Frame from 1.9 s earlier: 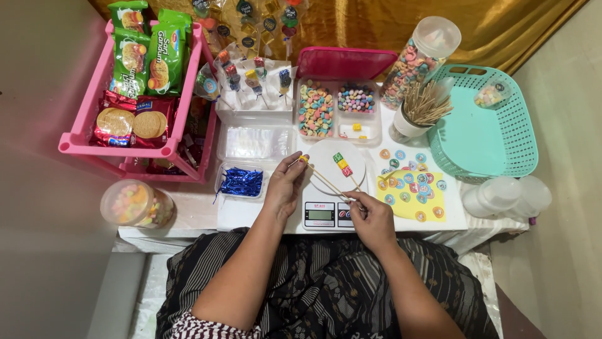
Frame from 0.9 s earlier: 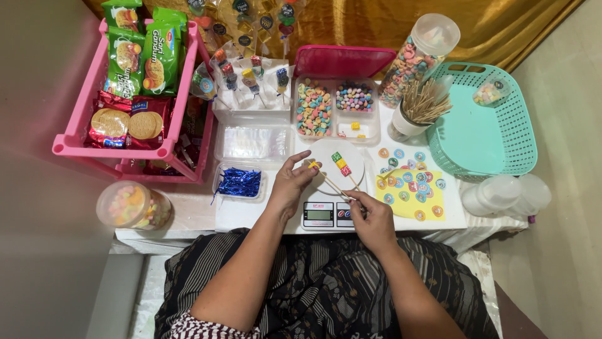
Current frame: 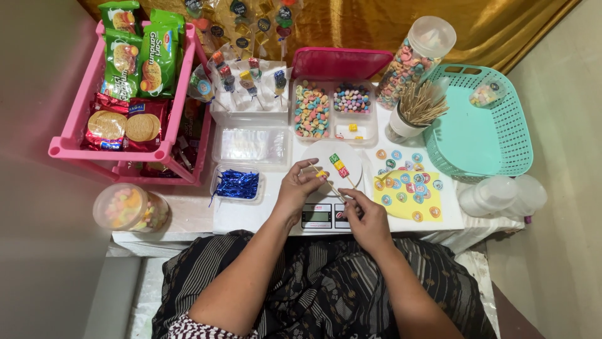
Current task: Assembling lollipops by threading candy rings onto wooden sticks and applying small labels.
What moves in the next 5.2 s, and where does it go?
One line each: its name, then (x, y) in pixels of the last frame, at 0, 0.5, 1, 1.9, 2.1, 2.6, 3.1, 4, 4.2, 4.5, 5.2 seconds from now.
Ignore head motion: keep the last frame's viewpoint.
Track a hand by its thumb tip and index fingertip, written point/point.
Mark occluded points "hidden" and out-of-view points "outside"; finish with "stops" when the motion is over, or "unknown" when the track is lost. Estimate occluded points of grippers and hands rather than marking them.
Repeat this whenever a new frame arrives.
wooden skewer stick: (333, 188) (348, 189) (393, 172) (344, 192) (337, 195) (340, 197) (340, 198) (341, 199) (341, 199) (342, 199) (358, 194)
yellow candy cube: (322, 175) (343, 184) (389, 166) (339, 187) (335, 192) (335, 192) (335, 192) (336, 194) (336, 194) (338, 195) (353, 189)
yellow candy cube: (358, 138) (358, 138) (359, 139) (313, 175) (312, 174) (323, 180) (328, 183) (330, 187) (330, 187) (333, 189) (348, 182)
left hand: (325, 179)/(315, 161) (348, 193)/(335, 166) (360, 139)/(359, 135) (309, 181)/(309, 170) (311, 180)/(307, 167) (325, 188)/(320, 172) (326, 186)/(323, 172) (328, 189)/(315, 167) (328, 189)/(316, 168) (331, 191)/(319, 169) (326, 178)/(321, 161)
right hand: (349, 207)/(338, 192) (356, 202)/(346, 181) (398, 185)/(395, 164) (353, 202)/(342, 183) (349, 206)/(336, 187) (350, 205)/(337, 186) (350, 206)/(337, 187) (346, 205)/(335, 185) (346, 205)/(335, 185) (345, 205)/(335, 186) (361, 196)/(352, 178)

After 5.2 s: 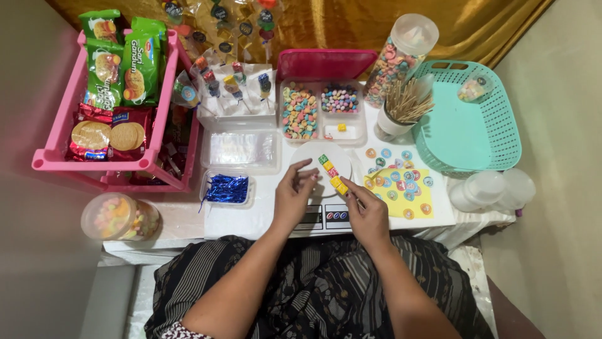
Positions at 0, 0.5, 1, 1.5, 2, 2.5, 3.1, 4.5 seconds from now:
wooden skewer stick: (347, 193) (371, 181) (370, 182) (353, 190) (331, 199) (329, 200) (330, 200) (332, 194)
yellow candy cube: (342, 188) (368, 176) (365, 177) (348, 185) (327, 195) (325, 196) (325, 197) (327, 191)
yellow candy cube: (337, 182) (362, 169) (360, 170) (342, 179) (321, 189) (319, 190) (319, 191) (321, 184)
orange candy cube: (328, 137) (328, 136) (329, 136) (292, 171) (294, 176) (306, 180) (315, 185) (313, 177)
left hand: (315, 178)/(310, 161) (332, 135)/(327, 135) (331, 136)/(330, 135) (285, 170)/(295, 166) (286, 171)/(300, 169) (301, 174)/(307, 173) (312, 181)/(314, 178) (326, 192)/(320, 172)
right hand: (351, 196)/(341, 177) (375, 184)/(368, 164) (372, 186)/(365, 166) (355, 194)/(347, 173) (337, 202)/(325, 184) (335, 203)/(322, 186) (336, 204)/(323, 186) (336, 198)/(328, 185)

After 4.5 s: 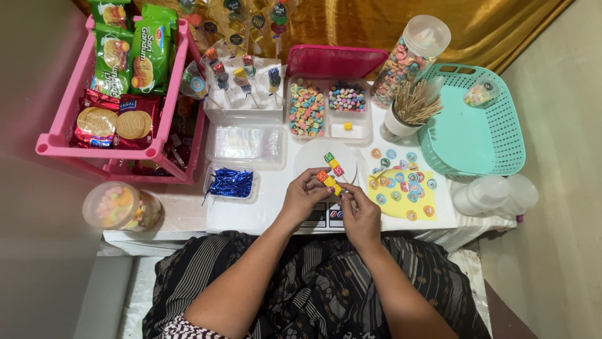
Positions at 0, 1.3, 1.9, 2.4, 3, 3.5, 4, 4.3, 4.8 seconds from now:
small clear plastic bag: hidden hidden hidden hidden hidden (267, 150) (253, 154) (275, 158) (314, 207)
left hand: (334, 190)/(328, 170) (315, 176)/(317, 165) (315, 177)/(319, 173) (314, 173)/(318, 163) (285, 156)/(274, 145) (281, 150)/(276, 152) (230, 145)/(242, 148) (244, 160)/(255, 164) (279, 185)/(288, 192)
right hand: (344, 197)/(337, 184) (341, 201)/(338, 183) (340, 202)/(333, 195) (343, 198)/(335, 192) (334, 200)/(325, 195) (331, 204)/(321, 199) (335, 206)/(325, 202) (337, 211)/(329, 199) (342, 210)/(338, 202)

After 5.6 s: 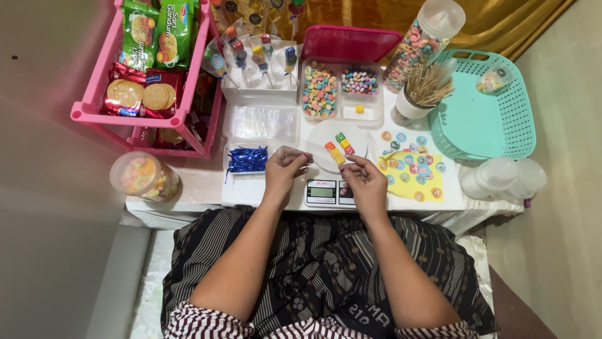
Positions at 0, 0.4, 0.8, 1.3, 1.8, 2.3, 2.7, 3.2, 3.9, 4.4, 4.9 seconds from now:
wooden skewer stick: (344, 166) (341, 165) (344, 167) (342, 167) (339, 167) (336, 160) (333, 162) (328, 159) (328, 160) (335, 161) (330, 161)
yellow candy cube: (340, 159) (336, 158) (338, 160) (337, 160) (333, 161) (329, 153) (324, 155) stops
yellow candy cube: (335, 153) (331, 152) (333, 153) (332, 153) (327, 155) (321, 147) (318, 149) stops
orange candy cube: (329, 146) (326, 145) (328, 146) (327, 146) (320, 147) (314, 141) (311, 144) (304, 142) (304, 145) (310, 150) (308, 143)
small clear plastic bag: (324, 165) (289, 141) (283, 142) (293, 147) (309, 153) (319, 157) (321, 161) (319, 161) (321, 161) (328, 160) (324, 157)
left hand: (307, 155)/(301, 155) (296, 132)/(289, 134) (295, 135)/(286, 136) (300, 141)/(292, 140) (310, 150)/(307, 141) (312, 157)/(308, 148) (316, 159)/(314, 154) (317, 160)/(316, 155) (321, 165)/(319, 164) (324, 159)/(327, 170) (289, 164)/(288, 166)
right hand: (342, 170)/(347, 156) (351, 169)/(351, 165) (351, 179)/(353, 174) (352, 182)/(351, 176) (351, 178)/(348, 174) (352, 175)/(349, 166) (353, 175)/(348, 169) (352, 175)/(349, 171) (353, 173)/(349, 172) (362, 173)/(359, 172) (353, 178)/(351, 174)

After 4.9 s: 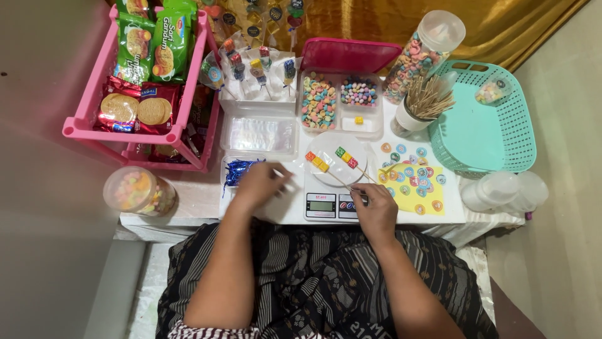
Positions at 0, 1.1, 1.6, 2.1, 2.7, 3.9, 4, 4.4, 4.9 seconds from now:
blue metallic twist tie: hidden (235, 151) (239, 145) (287, 172) (297, 187) (321, 201) (320, 201) stops
left hand: (290, 177)/(289, 179) (244, 151)/(246, 147) (234, 138)/(234, 135) (288, 169)/(297, 155) (299, 189)/(302, 189) (312, 166)/(306, 159) (313, 168)/(309, 162) (315, 167)/(313, 161) (324, 179)/(316, 166)
right hand: (355, 193)/(353, 189) (360, 189)/(351, 187) (359, 189)/(350, 187) (360, 185)/(356, 180) (355, 199)/(356, 181) (351, 191)/(354, 178) (352, 190)/(355, 177) (354, 190)/(355, 177) (363, 185)/(362, 173)

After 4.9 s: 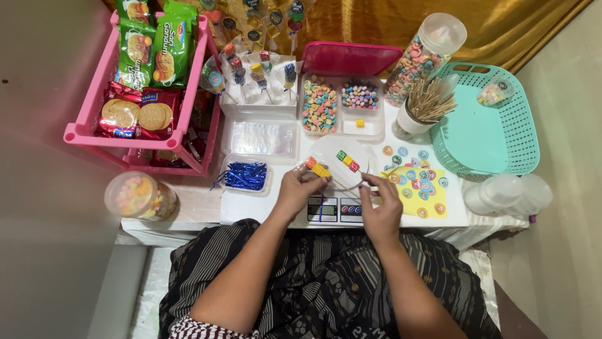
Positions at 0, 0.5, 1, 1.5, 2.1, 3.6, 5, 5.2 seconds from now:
wooden skewer stick: (334, 181) (343, 191) (341, 193) (349, 189) (350, 188) (345, 191) (358, 186) (358, 186)
yellow candy cube: (325, 173) (336, 184) (335, 185) (345, 180) (348, 178) (339, 185) (351, 181) (349, 181)
yellow candy cube: (318, 169) (330, 177) (331, 178) (343, 172) (344, 170) (333, 178) (344, 176) (342, 176)
orange candy cube: (310, 163) (324, 171) (326, 170) (339, 164) (341, 161) (327, 171) (335, 171) (333, 172)
small clear plastic bag: (319, 172) (329, 179) (330, 180) (340, 176) (344, 174) (332, 179) (344, 177) (341, 177)
blue metallic twist tie: (321, 207) (337, 207) (339, 209) (338, 210) (338, 210) (336, 210) (325, 193) (325, 201)
left hand: (326, 181)/(318, 168) (335, 190)/(329, 178) (334, 192)/(324, 173) (341, 197)/(334, 172) (343, 196)/(341, 185) (338, 196)/(337, 193) (323, 215)/(318, 204) (316, 212)/(309, 197)
right hand: (365, 187)/(363, 175) (353, 193)/(348, 185) (344, 198)/(342, 192) (353, 194)/(352, 190) (354, 193)/(353, 189) (347, 195)/(345, 190) (364, 187)/(358, 185) (361, 190)/(355, 186)

